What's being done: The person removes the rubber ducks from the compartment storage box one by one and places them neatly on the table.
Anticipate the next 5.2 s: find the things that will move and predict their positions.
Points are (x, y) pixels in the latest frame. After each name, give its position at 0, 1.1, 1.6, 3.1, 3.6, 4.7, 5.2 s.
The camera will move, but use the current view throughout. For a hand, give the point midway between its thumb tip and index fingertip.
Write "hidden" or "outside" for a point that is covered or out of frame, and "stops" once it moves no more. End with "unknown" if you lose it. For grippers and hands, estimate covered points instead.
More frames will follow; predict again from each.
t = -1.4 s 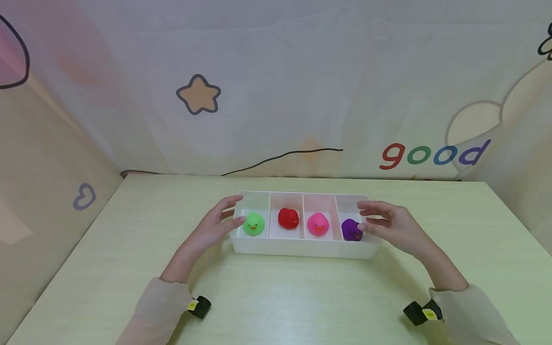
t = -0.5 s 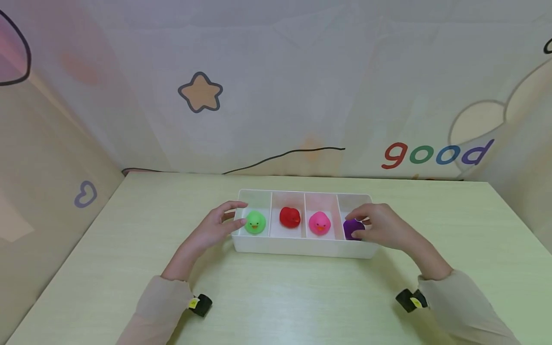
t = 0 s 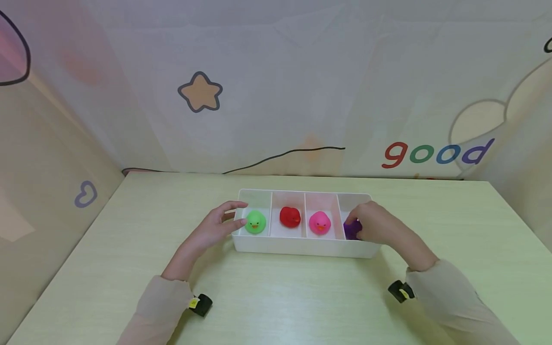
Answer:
purple rubber duck: (352, 228) (356, 215) (374, 214) (402, 257) (397, 262) stops
right hand: (347, 227) (352, 218) (372, 215) (398, 254) (393, 257) stops

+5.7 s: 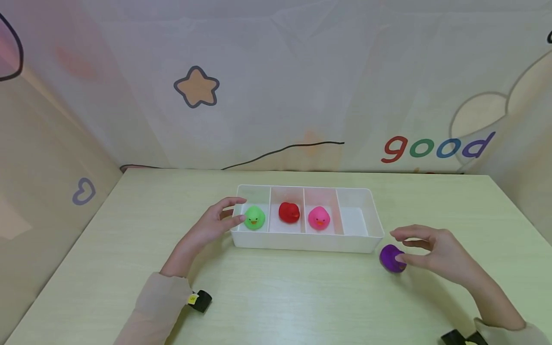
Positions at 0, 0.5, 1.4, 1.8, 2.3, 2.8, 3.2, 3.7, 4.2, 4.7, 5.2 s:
pink rubber duck: (319, 218) (319, 218) (319, 218) (319, 218) (319, 218) (315, 218) (314, 219) (317, 211) (322, 207) (340, 208) (360, 211)
right hand: (388, 241) (373, 228) (335, 208) (321, 206) (313, 209) (312, 219) (314, 218) (312, 215) (319, 206) (337, 205) (357, 208)

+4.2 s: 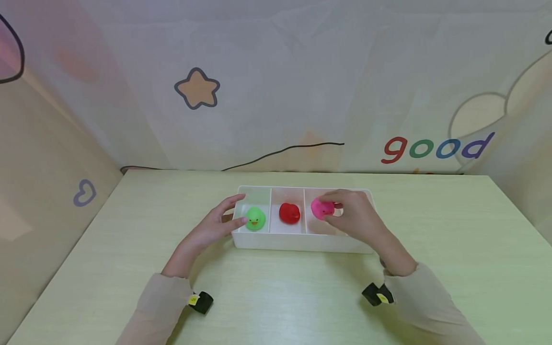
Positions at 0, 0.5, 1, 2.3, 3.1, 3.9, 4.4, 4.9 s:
pink rubber duck: (323, 208) (341, 209) (361, 211) (416, 236) (424, 253) (421, 260) stops
right hand: (319, 207) (337, 206) (358, 209) (411, 233) (420, 247) (416, 253) stops

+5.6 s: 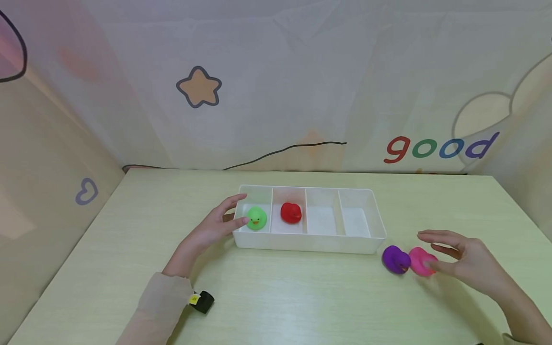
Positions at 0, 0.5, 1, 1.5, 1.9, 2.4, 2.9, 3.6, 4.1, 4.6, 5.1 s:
right hand: (412, 245) (393, 231) (362, 220) (328, 211) (308, 204) (292, 202) (283, 206) (287, 215) (287, 215) (287, 211) (288, 209)

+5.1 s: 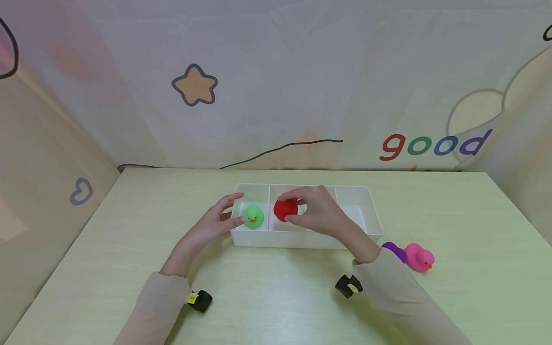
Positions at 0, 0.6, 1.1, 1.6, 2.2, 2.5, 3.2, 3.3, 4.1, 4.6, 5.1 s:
red rubber duck: (285, 209) (301, 212) (325, 215) (362, 217) (387, 236) (397, 249) (408, 278) (408, 280) (403, 286) stops
right hand: (285, 207) (302, 209) (325, 212) (360, 214) (385, 232) (396, 244) (403, 270) (403, 272) (398, 282) stops

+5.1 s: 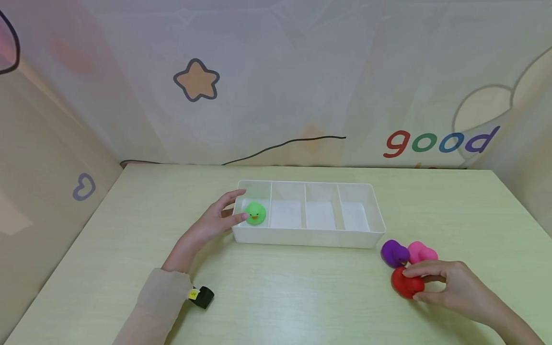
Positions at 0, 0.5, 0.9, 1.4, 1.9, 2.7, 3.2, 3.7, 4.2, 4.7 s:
right hand: (401, 280) (398, 275) (386, 261) (356, 245) (324, 235) (276, 209) (256, 206) (254, 206) (256, 214) (256, 213)

